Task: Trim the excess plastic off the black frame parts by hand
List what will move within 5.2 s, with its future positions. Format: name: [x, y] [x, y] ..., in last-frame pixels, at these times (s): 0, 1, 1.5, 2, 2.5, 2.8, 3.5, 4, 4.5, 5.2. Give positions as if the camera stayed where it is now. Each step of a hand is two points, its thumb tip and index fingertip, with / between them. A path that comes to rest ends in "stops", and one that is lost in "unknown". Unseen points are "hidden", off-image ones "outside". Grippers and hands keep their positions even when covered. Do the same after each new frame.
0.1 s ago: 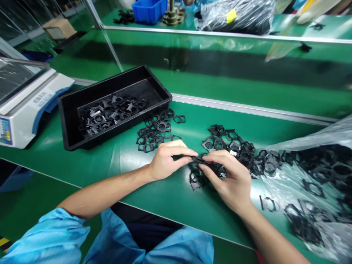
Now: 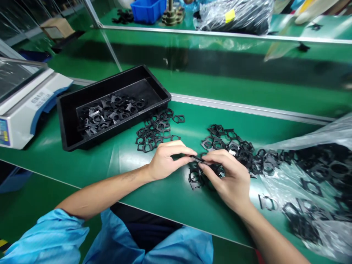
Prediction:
left hand: [194, 156]/[197, 155] [197, 162]/[194, 161] [198, 166]/[198, 164] [197, 165]/[198, 164] [194, 156]/[195, 155] [195, 157]/[194, 155] [198, 158]/[194, 155] [200, 165]/[195, 159] [199, 165]/[198, 161] [200, 160]/[194, 155]
right hand: [201, 162]/[201, 160] [205, 158]/[202, 158] [207, 159]/[202, 157] [207, 159]/[203, 158] [200, 159]/[201, 158] [203, 159]/[202, 160] [199, 159]/[201, 159] [202, 158]/[205, 164] stops

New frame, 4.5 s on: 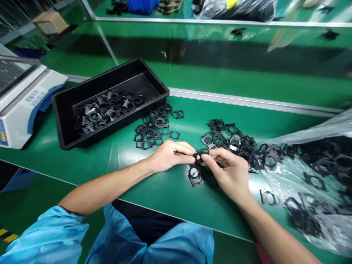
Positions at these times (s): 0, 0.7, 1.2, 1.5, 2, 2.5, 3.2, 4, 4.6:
left hand: [199, 161]/[197, 157] [200, 156]/[194, 152] [200, 160]/[196, 150] [197, 151]/[192, 147] [198, 155]/[190, 149] [198, 157]/[192, 151] [199, 159]/[198, 155] [198, 163]/[197, 157] [198, 154]/[195, 150]
right hand: [201, 153]/[205, 160] [201, 152]/[206, 157] [200, 154]/[201, 155] [195, 161]/[196, 150] [197, 156]/[197, 158] [199, 154]/[198, 164] [201, 154]/[201, 168] [202, 154]/[199, 164] [201, 157]/[203, 154]

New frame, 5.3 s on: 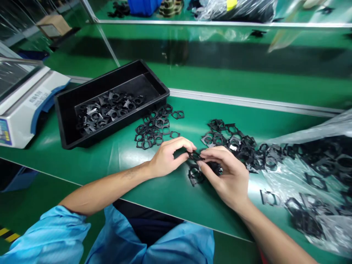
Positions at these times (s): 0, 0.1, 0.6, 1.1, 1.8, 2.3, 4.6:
left hand: [188, 152]/[191, 154] [189, 152]/[191, 154] [189, 153]/[192, 154] [189, 154]/[193, 157] [189, 151]/[190, 155] [191, 152]/[193, 154] [165, 154]/[163, 153]
right hand: [198, 159]/[199, 154] [197, 161]/[201, 151] [201, 160]/[199, 159] [199, 162]/[200, 153] [198, 162]/[200, 162] [202, 157]/[202, 157] [193, 161]/[190, 153]

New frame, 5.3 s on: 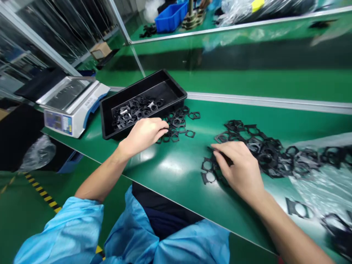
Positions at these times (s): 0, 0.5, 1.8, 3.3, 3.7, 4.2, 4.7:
black plastic frame part: hidden [218, 148] [219, 144] [212, 151] [210, 152] [214, 150] [214, 149]
left hand: [169, 130]/[169, 130] [214, 145]/[211, 147] [202, 134]/[206, 137] [210, 147]/[211, 146] [209, 147]/[209, 148] [210, 150]/[211, 150] [209, 145]/[207, 144]
right hand: [216, 151]/[208, 147] [219, 148]/[221, 147] [222, 142]/[223, 141] [214, 149]/[218, 149] [212, 150]/[215, 151] [211, 150]/[216, 151] [217, 149]/[218, 150]

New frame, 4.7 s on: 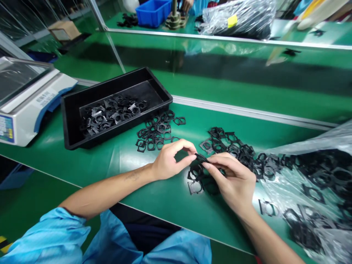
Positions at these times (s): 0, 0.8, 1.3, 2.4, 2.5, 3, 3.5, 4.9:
left hand: [196, 155]/[194, 154] [195, 157]/[199, 158] [200, 159]/[200, 157] [203, 161]/[199, 158] [203, 165]/[201, 161] [203, 162]/[196, 158] [202, 168]/[201, 167] [201, 159]/[195, 156]
right hand: [204, 160]/[205, 161] [205, 157]/[207, 159] [205, 161]/[206, 161] [203, 161]/[212, 165] [204, 161]/[212, 166] [203, 160]/[212, 165] [206, 163]/[206, 168] [200, 164]/[199, 165]

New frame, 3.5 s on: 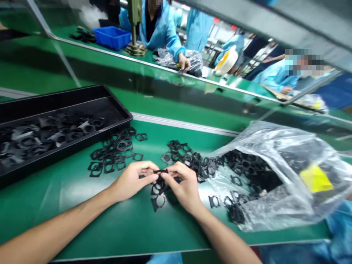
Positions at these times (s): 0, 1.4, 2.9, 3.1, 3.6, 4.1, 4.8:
left hand: [161, 175]/[161, 175] [159, 168]/[155, 166] [157, 177]/[156, 172] [157, 180]/[156, 173] [158, 171]/[156, 167] [159, 167]/[155, 165] [157, 170]/[153, 170]
right hand: [163, 171]/[164, 175] [158, 172]/[158, 173] [158, 170]/[160, 174] [157, 170]/[157, 175] [160, 169]/[161, 165] [159, 169]/[161, 167] [162, 170]/[160, 171]

